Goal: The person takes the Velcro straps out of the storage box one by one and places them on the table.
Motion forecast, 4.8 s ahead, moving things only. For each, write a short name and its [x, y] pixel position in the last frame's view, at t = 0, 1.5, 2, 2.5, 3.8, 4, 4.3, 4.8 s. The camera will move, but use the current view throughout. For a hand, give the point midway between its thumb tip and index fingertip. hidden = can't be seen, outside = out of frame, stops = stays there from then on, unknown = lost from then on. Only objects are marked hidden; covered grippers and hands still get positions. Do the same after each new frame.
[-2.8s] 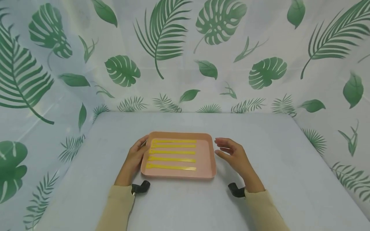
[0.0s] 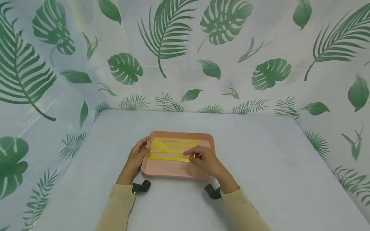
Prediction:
yellow Velcro strap: [176, 153] [230, 152] [227, 152] stops
right hand: [194, 157] [233, 146] [230, 146] [229, 150] [218, 139] [212, 139] [201, 141] [189, 146]

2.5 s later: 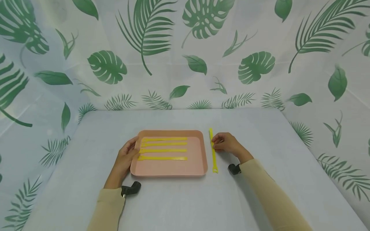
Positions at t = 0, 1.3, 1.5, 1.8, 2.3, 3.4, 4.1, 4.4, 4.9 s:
yellow Velcro strap: [163, 158] [163, 158] [163, 158] [163, 158] [163, 158] [162, 159] [165, 145] [170, 141] [188, 144]
right hand: [219, 145] [206, 135] [200, 136] [190, 138] [178, 144] [176, 157] [180, 148] [183, 143] [192, 137]

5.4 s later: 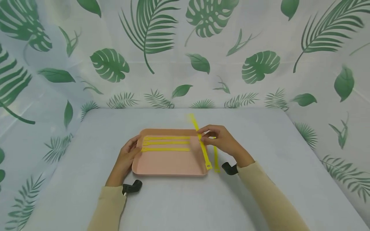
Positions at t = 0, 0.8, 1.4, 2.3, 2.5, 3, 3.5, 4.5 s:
yellow Velcro strap: [201, 141] [224, 144] [228, 149] [230, 150] [207, 148] stops
right hand: [206, 137] [227, 138] [231, 143] [233, 145] [233, 141] [228, 134] [215, 130] [191, 129]

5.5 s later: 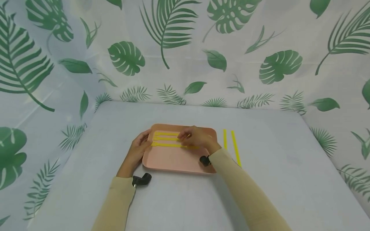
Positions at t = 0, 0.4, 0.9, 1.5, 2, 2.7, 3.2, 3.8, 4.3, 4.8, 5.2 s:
yellow Velcro strap: [175, 146] [175, 146] [175, 146] [179, 140] [191, 147] [198, 132] [211, 134] [230, 138] [243, 143] [250, 149] [250, 152]
right hand: [187, 142] [188, 145] [189, 147] [194, 141] [196, 136] [204, 128] [217, 130] [237, 133] [250, 138] [255, 143] [255, 146]

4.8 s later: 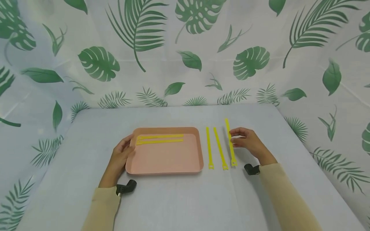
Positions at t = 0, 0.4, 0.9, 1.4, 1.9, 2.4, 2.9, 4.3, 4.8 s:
right hand: [235, 137] [235, 140] [236, 142] [235, 134] [223, 129] [211, 126] [199, 126] [171, 136] [171, 140]

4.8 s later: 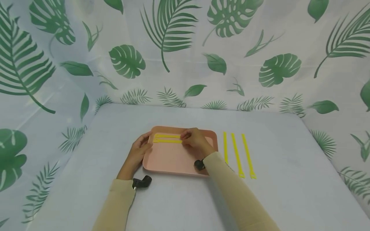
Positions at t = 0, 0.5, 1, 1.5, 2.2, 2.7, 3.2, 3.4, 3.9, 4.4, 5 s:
yellow Velcro strap: [175, 142] [176, 142] [179, 136] [186, 136] [195, 134] [205, 134] [217, 136] [223, 137] [237, 140] [251, 143] [260, 150]
right hand: [188, 141] [189, 143] [192, 139] [194, 133] [200, 129] [210, 128] [223, 129] [228, 131] [243, 133] [257, 136] [265, 144]

